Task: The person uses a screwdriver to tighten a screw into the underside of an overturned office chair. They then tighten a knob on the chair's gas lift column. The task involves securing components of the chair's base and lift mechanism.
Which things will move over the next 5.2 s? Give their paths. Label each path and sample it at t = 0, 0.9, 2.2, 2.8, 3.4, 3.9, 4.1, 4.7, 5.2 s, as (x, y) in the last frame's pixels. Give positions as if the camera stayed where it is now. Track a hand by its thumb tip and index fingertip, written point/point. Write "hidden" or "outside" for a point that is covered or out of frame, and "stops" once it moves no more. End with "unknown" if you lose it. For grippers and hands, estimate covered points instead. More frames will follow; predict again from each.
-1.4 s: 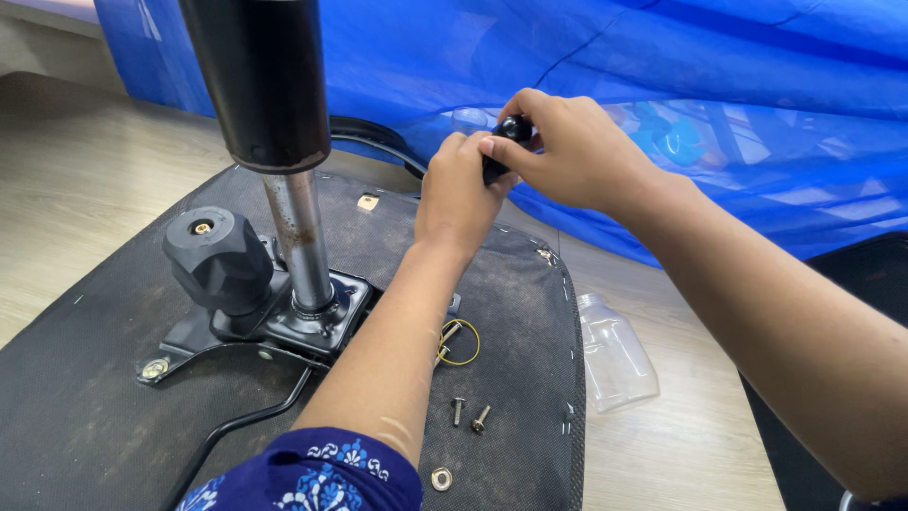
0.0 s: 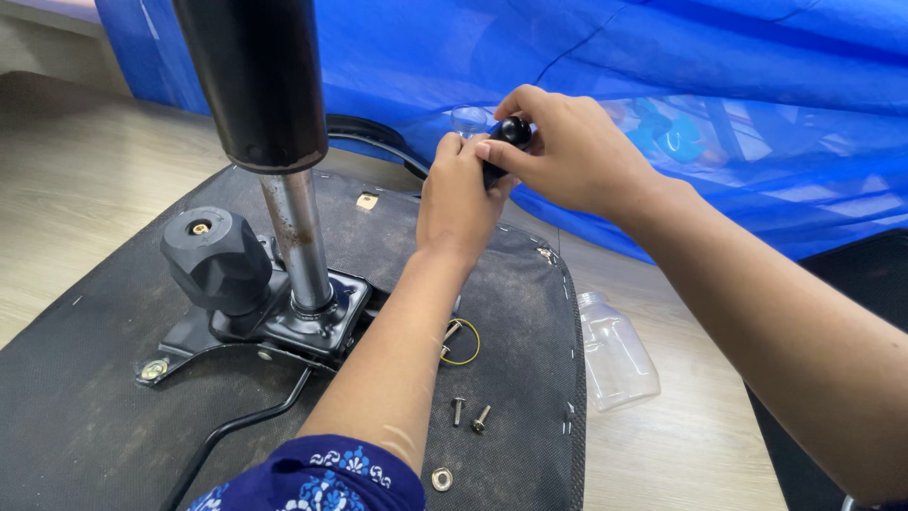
left hand: (513, 175)/(489, 146) (519, 179)/(497, 143) (517, 179)/(498, 149) (523, 185)/(502, 151) (524, 184)/(502, 145) (518, 182)/(494, 143) (520, 180)/(497, 143) (526, 184)/(500, 149) (523, 179)/(508, 149)
right hand: (487, 150)/(508, 121) (496, 151)/(495, 122) (498, 157)/(486, 122) (498, 154)/(496, 113) (499, 143)/(527, 133) (504, 147)/(519, 130) (499, 146)/(519, 127) (495, 148)/(519, 125) (506, 150)/(535, 127)

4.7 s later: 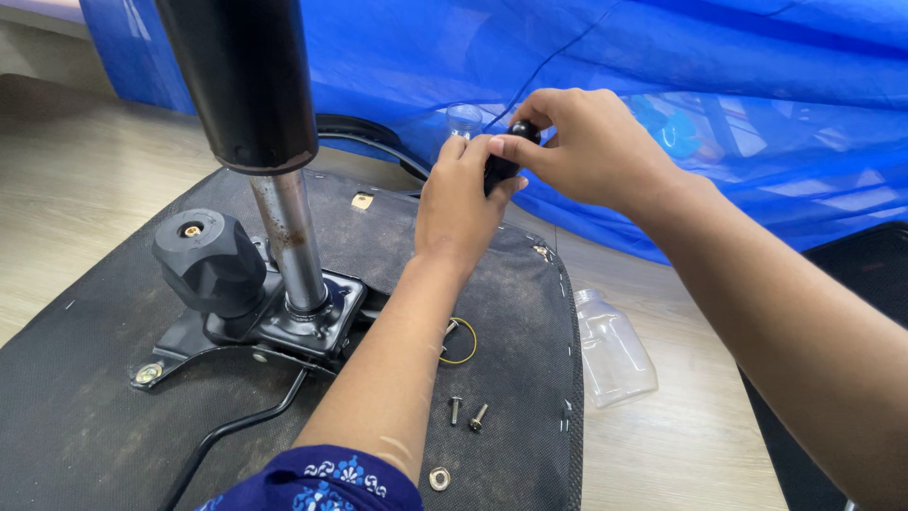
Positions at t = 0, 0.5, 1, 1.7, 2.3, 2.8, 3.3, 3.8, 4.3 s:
right hand: (490, 146)/(514, 123) (501, 148)/(530, 126) (509, 146)/(499, 124) (499, 146)/(514, 126) (506, 158)/(512, 130) (510, 152)/(514, 117) (511, 150)/(506, 117) (511, 169)/(502, 126) (497, 162)/(515, 131)

